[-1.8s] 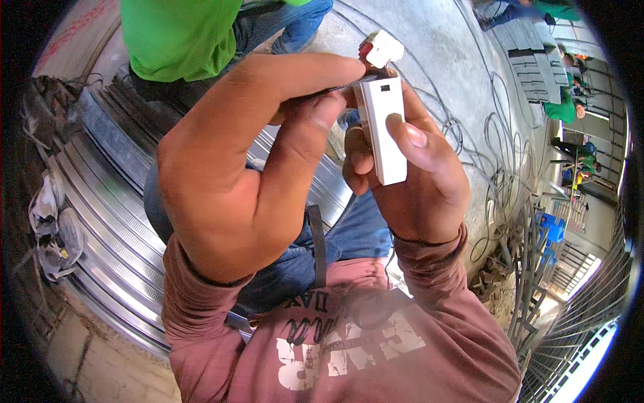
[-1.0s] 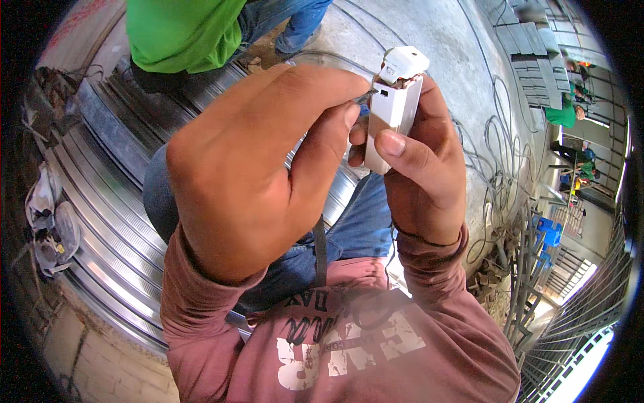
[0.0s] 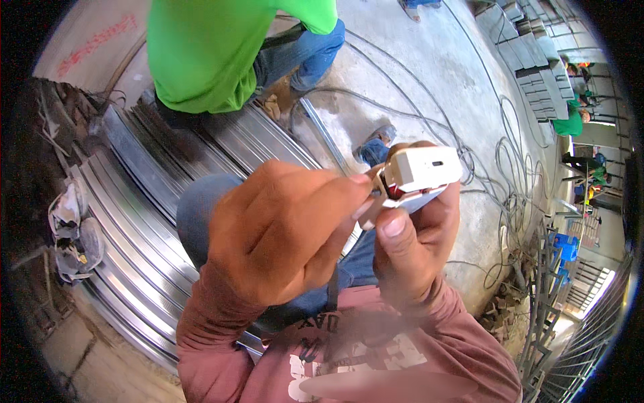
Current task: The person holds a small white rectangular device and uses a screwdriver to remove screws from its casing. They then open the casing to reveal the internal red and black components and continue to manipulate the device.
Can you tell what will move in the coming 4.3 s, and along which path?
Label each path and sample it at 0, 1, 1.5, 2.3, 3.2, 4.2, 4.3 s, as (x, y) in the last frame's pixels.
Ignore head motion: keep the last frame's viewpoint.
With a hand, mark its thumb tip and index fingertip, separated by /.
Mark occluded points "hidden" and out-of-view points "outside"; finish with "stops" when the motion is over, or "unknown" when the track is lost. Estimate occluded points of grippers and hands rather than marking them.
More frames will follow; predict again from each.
small white rectangular device: (415, 181) (404, 195) (382, 148) (399, 143) (399, 154) (406, 125) (404, 124)
small dark metal screw: (373, 182) (352, 206) (339, 132) hidden hidden hidden hidden
left hand: (353, 198)/(356, 184) (337, 211)/(334, 190) (330, 150)/(326, 132) (385, 205)/(369, 105) unknown
right hand: (386, 221)/(409, 147) (353, 244)/(391, 160) (410, 120)/(369, 126) (414, 104)/(382, 119) (414, 126)/(389, 147) (463, 115)/(373, 67) (461, 119)/(372, 68)

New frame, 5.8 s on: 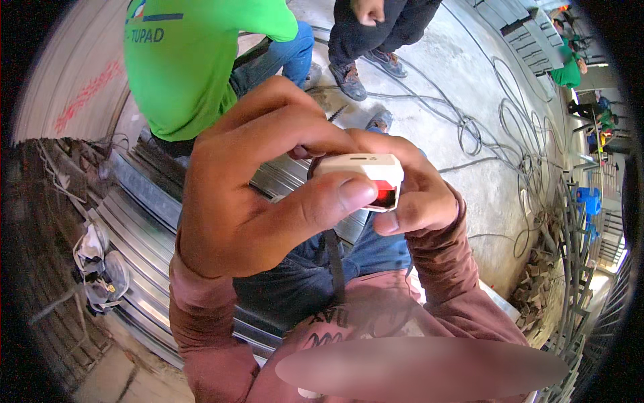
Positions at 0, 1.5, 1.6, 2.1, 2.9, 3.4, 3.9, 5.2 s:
small white rectangular device: (364, 176) (360, 170) (356, 171) (358, 209) (367, 199) (393, 196) (406, 209) (422, 190)
small dark metal screw: hidden hidden hidden hidden hidden (276, 124) hidden (336, 159)
left hand: (372, 210)/(332, 150) (341, 106)/(340, 138) (339, 113)/(335, 141) (351, 197)/(321, 145) (279, 125)/(302, 104) (292, 146)/(297, 103) (296, 126)/(300, 96) (306, 167)/(305, 148)
right hand: (377, 227)/(323, 167) (417, 109)/(308, 157) (419, 114)/(306, 157) (408, 215)/(307, 169) (452, 185)/(308, 170) (475, 221)/(341, 152) (480, 288)/(359, 166) (513, 201)/(356, 141)

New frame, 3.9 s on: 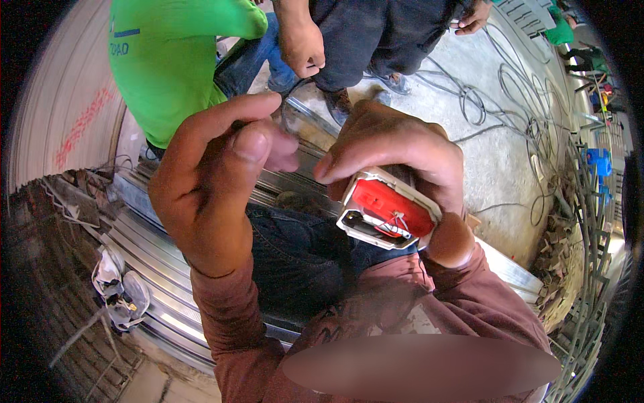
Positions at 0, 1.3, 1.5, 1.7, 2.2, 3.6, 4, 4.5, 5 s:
small white rectangular device: (387, 210) (404, 185) (411, 187) (420, 183) (414, 155) (373, 146) (358, 137) (372, 143) (343, 119)
small dark metal screw: hidden (300, 164) (316, 179) (324, 184) (326, 171) hidden hidden hidden hidden
left hand: (255, 135)/(259, 100) (268, 180)/(264, 158) (280, 185)/(275, 172) (289, 191)/(279, 170) (289, 188)/(274, 152) (333, 184)/(340, 168) (333, 172)/(340, 157) (348, 178)/(352, 167) (309, 158)/(318, 148)
right hand: (481, 293)/(333, 165) (517, 192)/(330, 136) (522, 200)/(334, 142) (538, 187)/(345, 137) (524, 132)/(359, 112) (476, 102)/(316, 111) (406, 109)/(329, 102) (427, 115)/(334, 111) (407, 78)/(318, 99)

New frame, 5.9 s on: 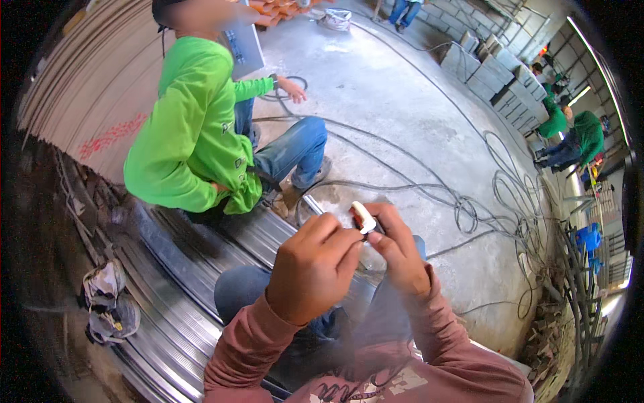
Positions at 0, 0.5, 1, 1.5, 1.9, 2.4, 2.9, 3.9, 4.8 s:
small white rectangular device: (366, 222) (367, 230) (368, 224) (367, 220) (372, 217) (376, 218) (374, 232) (374, 214) (375, 210)
right hand: (373, 238)/(363, 215) (372, 248)/(367, 220) (368, 240)/(367, 211) (365, 237)/(366, 209) (366, 234)/(366, 207) (377, 238)/(370, 205) (380, 254)/(370, 215) (376, 237)/(371, 200) (376, 234)/(374, 198)

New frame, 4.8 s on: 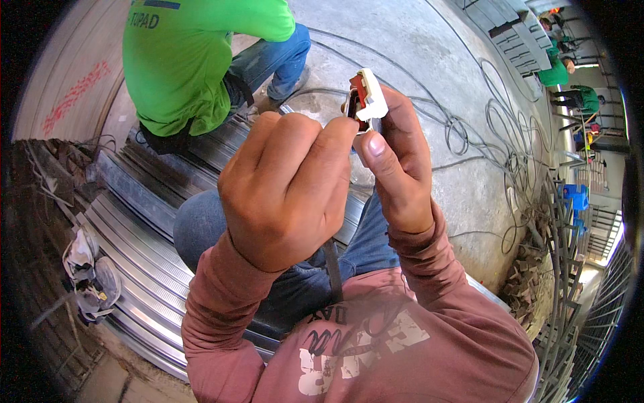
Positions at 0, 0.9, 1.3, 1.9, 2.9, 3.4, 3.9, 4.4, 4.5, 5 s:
small white rectangular device: (366, 104) (378, 103) (403, 134) (408, 162) (386, 157) (388, 152) (384, 158) (392, 168) (384, 155) (389, 159)
left hand: (332, 142)/(341, 124) (331, 142)/(347, 125) (322, 146)/(330, 125) (338, 170)/(350, 156) (324, 146)/(341, 136) (329, 153)/(346, 140) (331, 158)/(345, 151) (338, 169)/(350, 161) (333, 158)/(346, 152) (341, 163)/(350, 157)
right hand: (368, 137)/(364, 88) (380, 140)/(374, 81) (432, 172)/(368, 96) (465, 172)/(360, 129) (441, 160)/(370, 86) (431, 167)/(372, 110) (424, 162)/(371, 113) (437, 167)/(374, 124) (420, 159)/(372, 117) (428, 158)/(374, 120)

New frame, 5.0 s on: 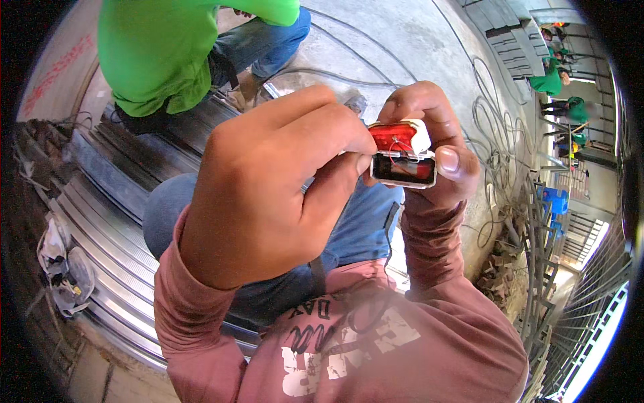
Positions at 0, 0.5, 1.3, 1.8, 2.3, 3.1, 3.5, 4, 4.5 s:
small white rectangular device: (402, 154) (412, 167) (423, 180) (414, 169) (424, 173) (431, 162) (442, 138) (412, 59) (440, 46)
left hand: (349, 154)/(362, 148) (356, 164)/(370, 158) (357, 180)/(376, 174) (362, 167)/(373, 161) (372, 172)/(380, 166) (360, 173)/(387, 163) (402, 170)/(405, 152) (383, 101)/(367, 89) (358, 93)/(353, 92)
right hand: (449, 159)/(387, 106) (466, 175)/(400, 122) (466, 193)/(405, 154) (465, 176)/(400, 131) (478, 179)/(407, 135) (483, 162)/(416, 116) (490, 135)/(439, 100) (435, 45)/(413, 37) (450, 38)/(437, 41)

